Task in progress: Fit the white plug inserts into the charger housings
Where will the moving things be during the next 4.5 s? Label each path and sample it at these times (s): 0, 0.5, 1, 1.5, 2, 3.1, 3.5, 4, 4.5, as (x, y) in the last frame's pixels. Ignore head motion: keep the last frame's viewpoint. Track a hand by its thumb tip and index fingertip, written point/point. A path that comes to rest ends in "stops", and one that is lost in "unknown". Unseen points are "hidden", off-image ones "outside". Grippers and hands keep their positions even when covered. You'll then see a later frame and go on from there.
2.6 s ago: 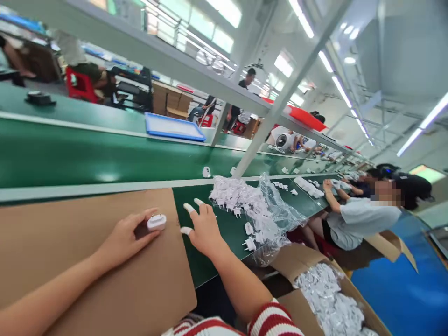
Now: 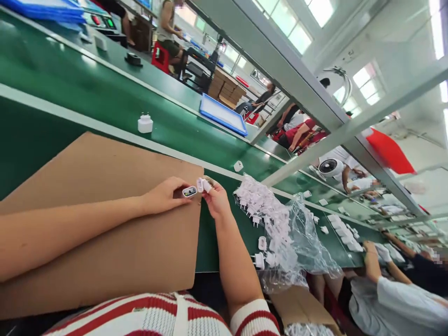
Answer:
white charger housing: (190, 192) (192, 195) (193, 196) (195, 195) (187, 191) (152, 118) stops
white plug insert: (203, 185) (201, 191) (193, 194) (191, 193) hidden hidden hidden hidden hidden
white charger housing: (238, 166) (238, 166) (238, 166) (238, 166) (238, 166) (201, 143) (184, 132) (177, 164) (189, 176)
left hand: (192, 202)/(193, 187) (191, 201)/(192, 197) (190, 201)/(188, 199) (191, 200)/(187, 200) (191, 196)/(191, 191) unknown
right hand: (203, 183)/(204, 177) (199, 188)/(201, 182) (195, 195)/(189, 189) (199, 196)/(191, 198) (193, 192)/(190, 189) (195, 175)/(204, 170) (195, 178)/(204, 169) (244, 181)/(253, 185) (240, 189)/(244, 184)

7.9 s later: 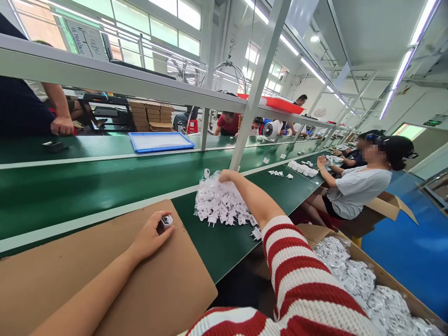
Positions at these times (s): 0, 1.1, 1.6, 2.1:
clear plastic bag: (218, 189) (235, 162) (228, 182) (236, 185)
right hand: (213, 170)/(215, 170) (241, 149)/(244, 148) (232, 175)/(231, 178) (238, 177)/(239, 176)

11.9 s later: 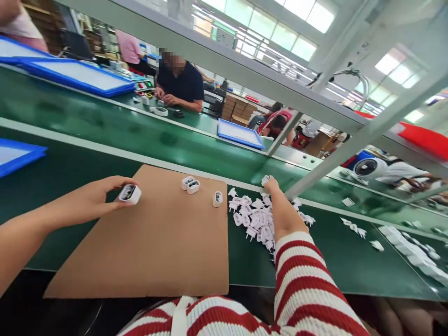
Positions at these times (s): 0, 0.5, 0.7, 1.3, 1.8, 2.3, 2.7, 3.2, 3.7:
white charger housing: (218, 199) (218, 199) (218, 199) (218, 199) (218, 199) (210, 204) (211, 208) stops
white charger housing: (129, 194) (175, 178) stops
white charger housing: (266, 181) (225, 197) (199, 217) (190, 205) (182, 197) stops
white plug insert: hidden hidden hidden hidden (228, 195) (228, 191) (222, 202) (225, 200) (213, 204)
left hand: (132, 201)/(136, 185) (178, 187)/(179, 174) (182, 189)/(184, 170) (205, 213)/(214, 199) (217, 208)/(218, 188) (216, 213)/(211, 201) (213, 218)/(211, 203) (213, 212)/(211, 208) (212, 212)/(207, 211)
right hand: (261, 175)/(263, 172) (225, 202)/(224, 191) (203, 228)/(202, 217) (235, 194)/(234, 190) (236, 203)/(234, 194) (231, 196)/(225, 192) (221, 203)/(220, 196) (224, 202)/(222, 198) (220, 209)/(210, 207)

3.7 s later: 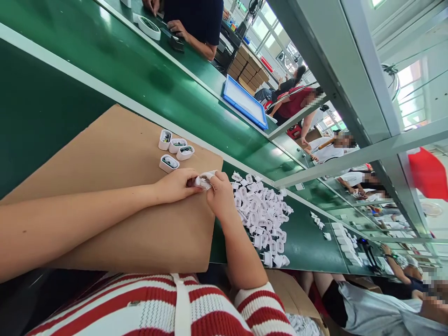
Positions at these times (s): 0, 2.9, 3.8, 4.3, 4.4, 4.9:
white charger housing: (201, 182) (186, 112) stops
white charger housing: (169, 163) (194, 176) (194, 183) (196, 182) (196, 182) (205, 122)
white plug insert: hidden (225, 171) (202, 183) (202, 181) (202, 182) hidden
left hand: (203, 189)/(197, 186) (204, 182)/(200, 178) (203, 190)/(196, 187) (204, 190)/(195, 186) (204, 192)/(196, 187) (209, 132)/(205, 126)
right hand: (213, 187)/(201, 183) (221, 176)/(222, 169) (209, 188)/(200, 181) (208, 188)/(201, 189) (207, 186)/(200, 182) (226, 186)/(221, 175)

